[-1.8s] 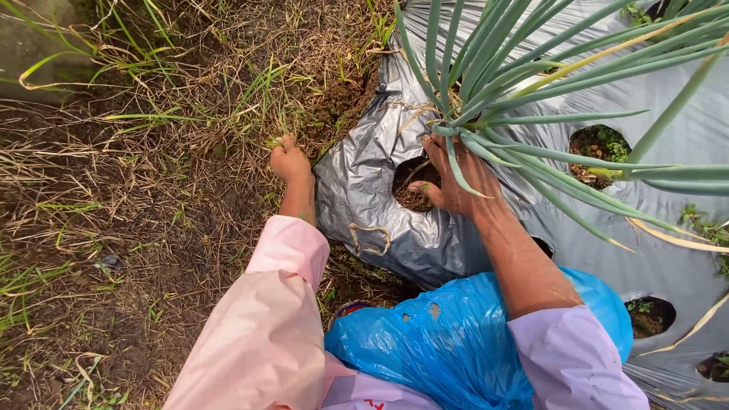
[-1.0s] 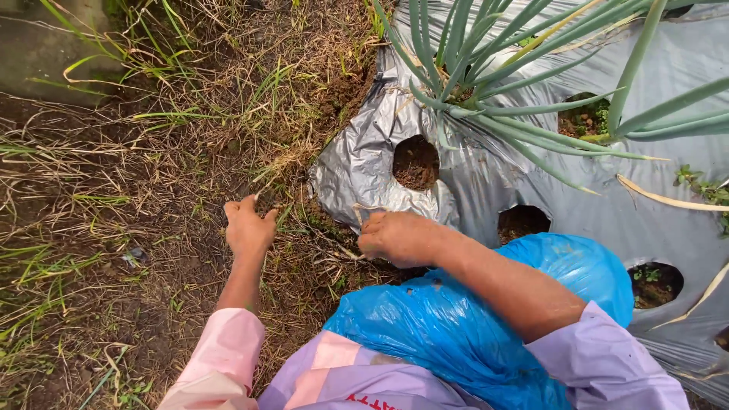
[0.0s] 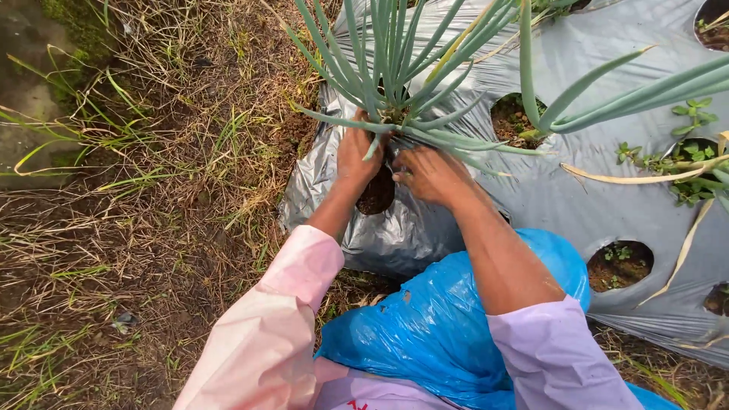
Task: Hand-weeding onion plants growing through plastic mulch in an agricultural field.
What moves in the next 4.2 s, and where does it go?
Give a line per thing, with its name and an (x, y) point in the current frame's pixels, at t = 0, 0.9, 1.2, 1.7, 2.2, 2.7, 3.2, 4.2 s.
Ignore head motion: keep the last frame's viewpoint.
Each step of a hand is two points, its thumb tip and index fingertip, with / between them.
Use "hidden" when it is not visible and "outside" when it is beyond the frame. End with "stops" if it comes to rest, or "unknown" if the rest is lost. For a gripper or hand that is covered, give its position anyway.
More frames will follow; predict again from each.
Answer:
clump of withered onion leaves: hidden (345, 139) (357, 124) (356, 128) (365, 114) (289, 105) hidden hidden
left hand: (392, 129)/(364, 112) (343, 146)/(349, 139) (361, 131)/(371, 114) (367, 106)/(371, 117) (376, 112)/(373, 120) (274, 114)/(290, 124) (368, 103)/(367, 99) (364, 101)/(374, 90)
right hand: (394, 175)/(404, 166) (390, 144)/(396, 144) (389, 152)/(386, 140) (396, 145)/(387, 120) (393, 148)/(390, 132) (388, 149)/(378, 132) (379, 159)/(378, 150) (382, 164)/(380, 152)

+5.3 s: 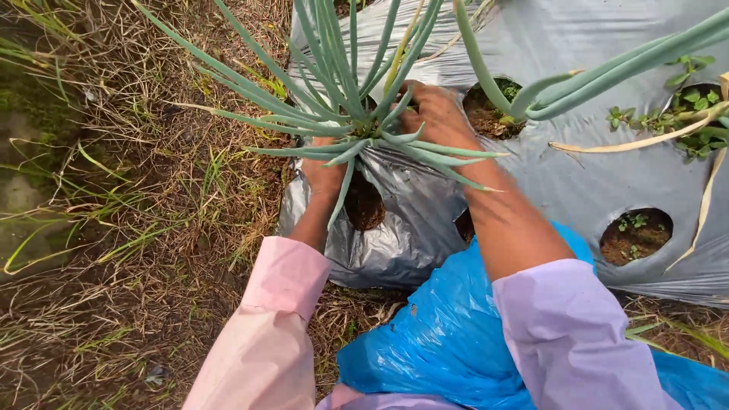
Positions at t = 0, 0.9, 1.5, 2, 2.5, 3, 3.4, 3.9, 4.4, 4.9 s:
yellowed onion leaf: (401, 51) (401, 51) (379, 117) (399, 169) (352, 342) (268, 335) (249, 336) hidden hidden hidden
left hand: (345, 151)/(343, 149) (352, 150)/(346, 157) (340, 144)/(336, 151) (320, 141)/(324, 153) (366, 280)/(364, 288) (283, 346)/(269, 350) (338, 285)/(319, 282) (468, 98)/(463, 68) (472, 49)/(474, 33) (468, 44)/(470, 19)
right hand: (404, 103)/(403, 101) (382, 121)/(385, 117) (393, 147)/(402, 148) (386, 222)/(403, 230) (368, 298)/(368, 288) (384, 236)/(391, 221) (462, 155)/(469, 152) (532, 136)/(531, 138) outside outside

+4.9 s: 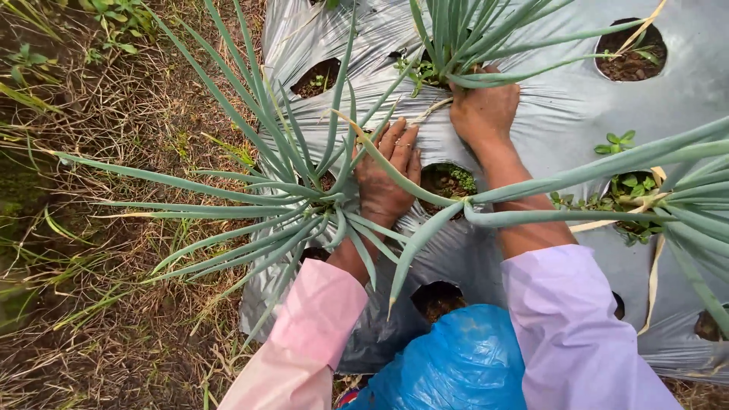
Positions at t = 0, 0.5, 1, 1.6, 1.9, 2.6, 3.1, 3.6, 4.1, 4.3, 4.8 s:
thin dry leaf with green scrap: (431, 110) (445, 104) (451, 143) (458, 144) (457, 143) (458, 142) (459, 142) stops
small leafy weed bunch: (419, 74) (419, 74) (419, 74) (423, 59) (424, 51) (422, 46) hidden hidden hidden (372, 38) (414, 68)
left hand: (415, 149)/(415, 128) (418, 152)/(412, 126) (417, 147)/(412, 128) (421, 81)/(418, 69) (425, 78)/(430, 78) (417, 73)/(424, 64) (424, 58)/(429, 52) (434, 57)/(441, 51) (423, 48)/(428, 44) (375, 40)/(377, 44) (439, 83)/(425, 68)
right hand: (459, 79)/(460, 77) (484, 78)/(489, 69) (453, 130)/(457, 130) (456, 131)/(458, 132) (460, 129)/(459, 130) (457, 127)/(456, 129) (459, 124)/(458, 128) (465, 127)/(462, 128) stops

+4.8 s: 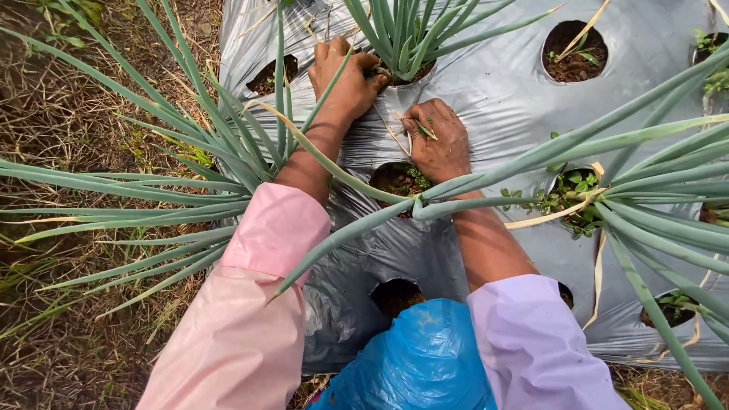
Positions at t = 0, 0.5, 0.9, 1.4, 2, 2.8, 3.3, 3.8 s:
thin dry leaf with green scrap: (411, 134) (409, 134) (411, 139) (410, 140) (470, 178) hidden hidden hidden
small leafy weed bunch: (364, 63) (360, 60) (336, 162) (323, 137) (363, 228) hidden hidden hidden
left hand: (389, 78)/(376, 62) (358, 83)/(361, 61) (342, 173)/(332, 148) (324, 150)/(314, 138) (365, 232)/(364, 221) unknown
right hand: (412, 121)/(412, 125) (410, 118)/(410, 125) (403, 121)/(408, 124) (404, 123)/(408, 124) (455, 173)/(455, 181) outside/(278, 391) (583, 248)/(619, 245) (580, 224)/(592, 223)

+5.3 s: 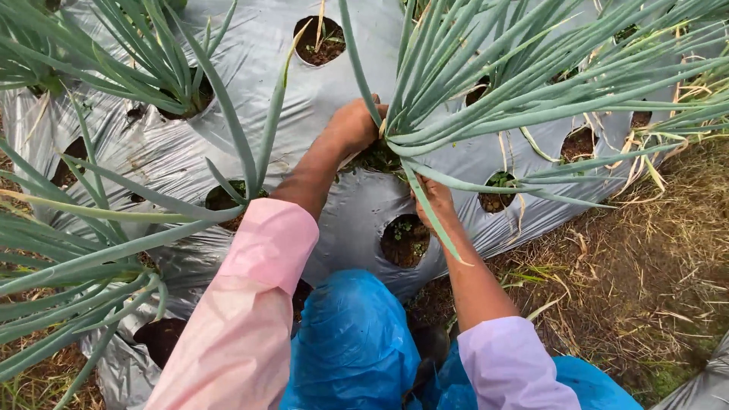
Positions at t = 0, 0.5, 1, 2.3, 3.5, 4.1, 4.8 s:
leafy weeds with long dry leaf: (374, 150) (378, 144) (358, 123) (307, 100) (348, 141) (220, 319) hidden
left hand: (381, 128)/(389, 125) (377, 125)/(390, 124) (352, 132)/(350, 123) (320, 106)/(320, 107) (346, 157)/(347, 159) (240, 345)/(245, 335) (270, 360)/(264, 353)
right hand: (424, 185)/(416, 181) (413, 172)/(420, 174) (418, 167)/(431, 181) (427, 170)/(409, 171) (408, 159)/(396, 156) (290, 319)/(302, 321) (290, 312)/(291, 308)

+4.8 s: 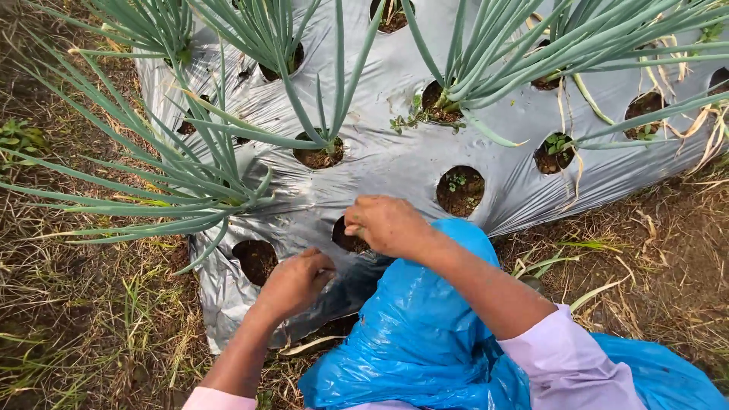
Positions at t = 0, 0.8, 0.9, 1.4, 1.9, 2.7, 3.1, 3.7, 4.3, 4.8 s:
tiny weed seedlings: (456, 181) (456, 181) (456, 181) (456, 181) (456, 181) (483, 184) (497, 186) hidden hidden hidden
left hand: (334, 276)/(328, 272) (427, 114)/(425, 119) (429, 113)/(426, 120) (437, 118)/(433, 118) (445, 125)/(441, 124) (445, 113)/(435, 118) (445, 113)/(435, 119) (442, 117)/(428, 124) (442, 111)/(430, 116) (443, 101)/(432, 106)
right hand: (353, 232)/(354, 229) (447, 122)/(452, 110) (449, 123)/(453, 112) (452, 119)/(450, 113) (482, 135)/(480, 134) (462, 174)/(462, 179) (499, 180)/(499, 184) (470, 179)/(471, 184) (480, 201)/(482, 202) (476, 209)/(475, 212)

